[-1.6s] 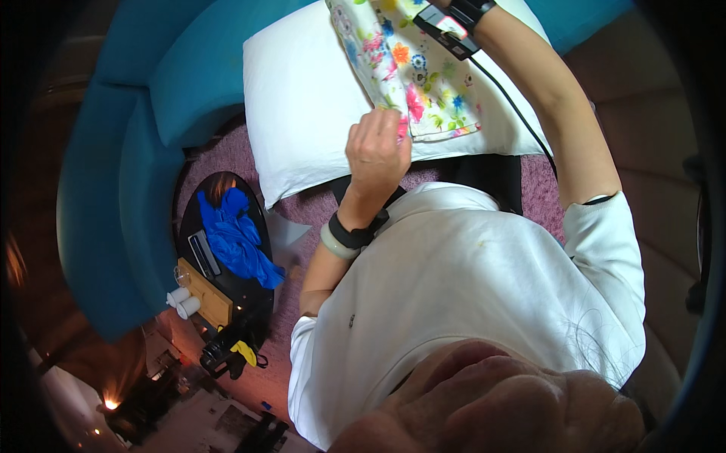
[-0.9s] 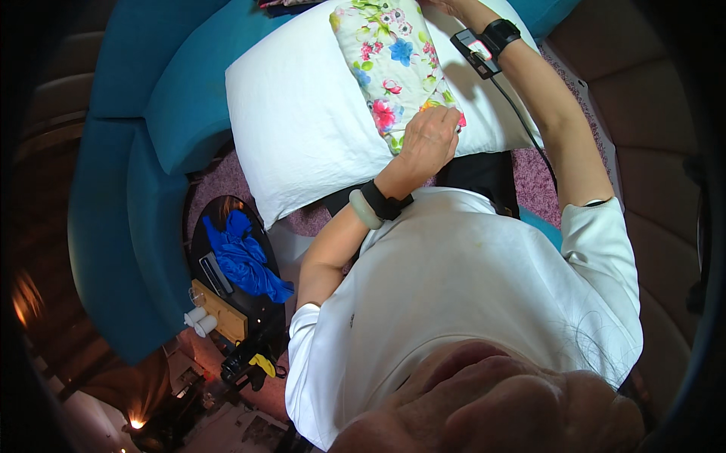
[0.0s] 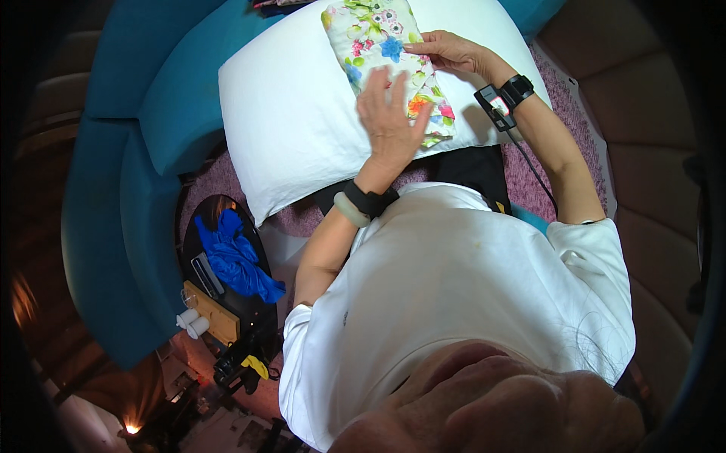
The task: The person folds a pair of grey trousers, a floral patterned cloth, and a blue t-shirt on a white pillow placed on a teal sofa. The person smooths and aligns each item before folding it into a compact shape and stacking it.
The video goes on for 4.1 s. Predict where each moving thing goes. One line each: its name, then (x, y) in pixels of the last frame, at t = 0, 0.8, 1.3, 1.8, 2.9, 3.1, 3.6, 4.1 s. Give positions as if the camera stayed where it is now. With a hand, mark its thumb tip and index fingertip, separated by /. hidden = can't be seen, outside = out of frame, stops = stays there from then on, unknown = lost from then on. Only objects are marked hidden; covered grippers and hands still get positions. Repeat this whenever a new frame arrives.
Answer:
floral patterned cloth: (383, 54) (382, 61) (341, 91) stops
left hand: (428, 107)/(401, 75) (367, 110)/(369, 101) (269, 121)/(257, 126) (320, 140)/(315, 147) (344, 139)/(338, 125) (346, 136)/(331, 120) (339, 137)/(325, 135) (311, 130)/(258, 138)
right hand: (404, 47)/(401, 52) (405, 54)/(401, 54) (367, 82)/(363, 91) (372, 80)/(362, 93) (374, 81)/(363, 94) (374, 82)/(363, 92) (378, 78)/(366, 85) (394, 24)/(402, 34)

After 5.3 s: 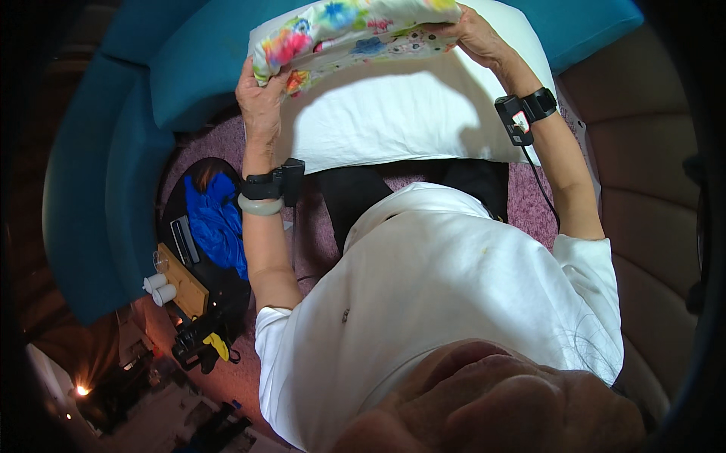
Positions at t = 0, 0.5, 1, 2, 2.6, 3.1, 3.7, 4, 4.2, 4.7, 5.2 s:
floral patterned cloth: (357, 29) (331, 37) outside (427, 6) hidden hidden outside outside outside hidden hidden
blue t-shirt with white lettering: (218, 226) (218, 226) (218, 226) (218, 226) (218, 226) (218, 226) (223, 231) (222, 228) (193, 299) (356, 182) (413, 169)
left hand: (287, 68)/(277, 53) (264, 53)/(260, 38) outside outside (350, 51)/(344, 25) (300, 168)/(281, 151) (242, 229)/(233, 230) (182, 216)/(188, 212) (185, 162)/(186, 149) (468, 200)/(467, 187) (368, 122)/(359, 109)
right hand: (426, 21)/(414, 18) (415, 26)/(402, 13) outside outside (401, 40)/(401, 12) (379, 171)/(374, 115) (405, 195)/(368, 134) (399, 194)/(367, 136) (374, 181)/(359, 133) (455, 186)/(451, 166) (515, 162)/(506, 149)

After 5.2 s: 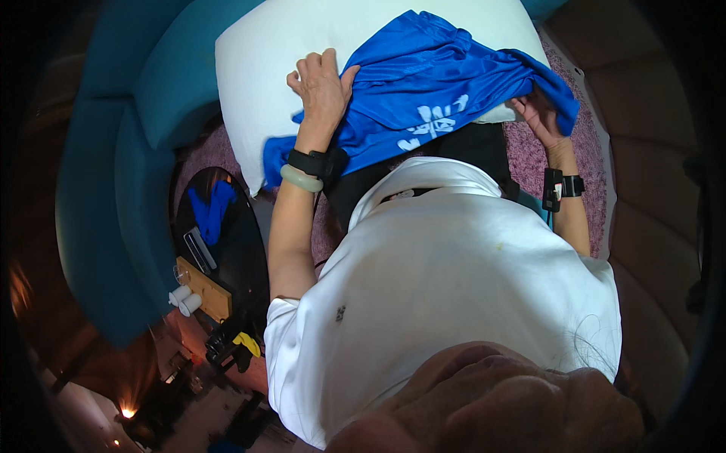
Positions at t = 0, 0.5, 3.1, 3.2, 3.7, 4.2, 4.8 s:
blue t-shirt with white lettering: (414, 91) (470, 80) (407, 8) (440, 25) (428, 55) (401, 42) (378, 46)
left hand: (352, 67)/(337, 55) (453, 85)/(451, 79) unknown
right hand: (538, 84)/(524, 70) (473, 112)/(459, 46) (549, 66)/(529, 59) (551, 85)/(536, 79) (551, 93)/(546, 91) (445, 58)/(450, 10) outside

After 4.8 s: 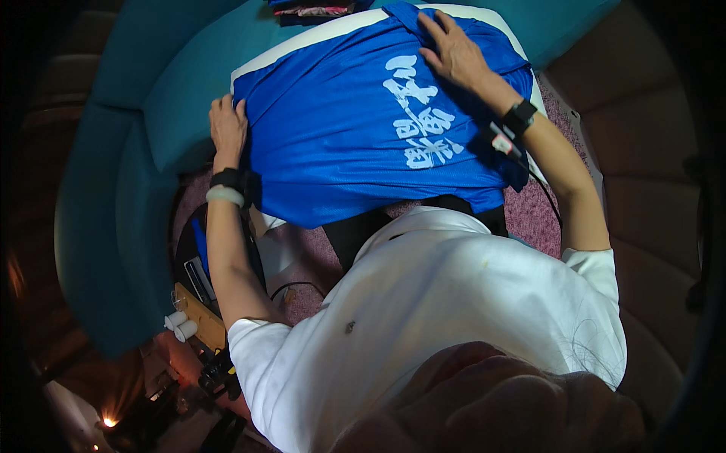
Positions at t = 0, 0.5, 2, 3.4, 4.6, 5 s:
blue t-shirt with white lettering: (374, 122) (374, 123) (375, 140) (377, 160) (385, 177) (390, 170)
left hand: (242, 101)/(232, 95) (250, 64)/(245, 67) (371, 208)/(371, 192) (367, 228)/(353, 229) (230, 261)/(230, 253) (226, 229)/(224, 223)
right hand: (423, 51)/(418, 18) outside/(434, 7) (492, 179)/(503, 149) (496, 209)/(502, 202) (544, 229)/(545, 228) (529, 209)/(525, 205)

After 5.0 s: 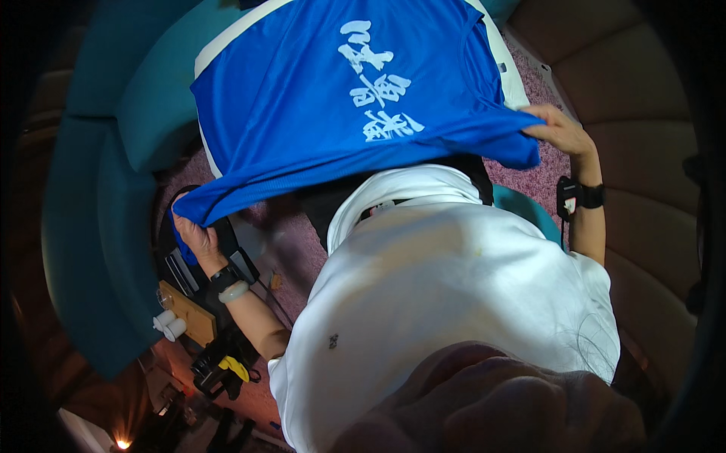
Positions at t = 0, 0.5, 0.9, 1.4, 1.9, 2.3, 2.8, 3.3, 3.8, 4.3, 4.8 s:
blue t-shirt with white lettering: (346, 102) (367, 92) (348, 91) (359, 88) (344, 79) (345, 111) (350, 123) (359, 120) (359, 117) (354, 112) (339, 113)
left hand: (187, 203)/(185, 196) (192, 134)/(174, 140) (446, 98)/(421, 55) (441, 154)/(427, 141) (425, 134)/(408, 115) (445, 172)/(437, 155) (428, 178)/(426, 165) (412, 162)/(405, 148) (405, 159)/(393, 149) (389, 149)/(370, 133) (397, 154)/(386, 111)
right hand: (517, 130)/(511, 130) (449, 17)/(442, 16) (427, 61)/(423, 64) outside outside (403, 79)/(391, 55) (424, 127)/(407, 113) (425, 175)/(412, 136) (416, 158)/(410, 140) (410, 154)/(412, 139) (407, 163)/(412, 147)

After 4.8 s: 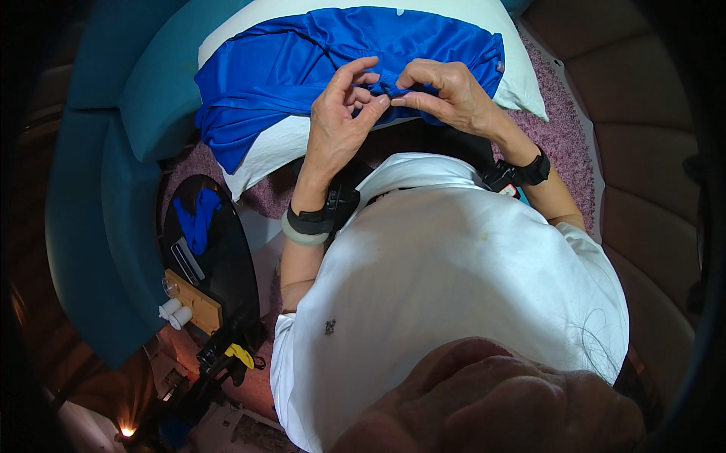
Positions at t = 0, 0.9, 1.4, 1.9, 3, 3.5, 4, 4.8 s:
blue t-shirt with white lettering: (329, 63) (343, 58) (349, 68) (309, 74) (387, 42) (389, 53) (358, 44) (320, 56)
left hand: (387, 97)/(374, 60) (386, 91)/(376, 83) (321, 61)/(316, 49) (152, 59)/(159, 45) outside outside outside (276, 56)/(265, 38)
right hand: (398, 104)/(402, 91) (399, 116)/(405, 94) (436, 92)/(432, 81) (441, 88)/(441, 81) (474, 73)/(461, 72) (491, 77)/(489, 84) (396, 9)/outside (341, 12)/outside

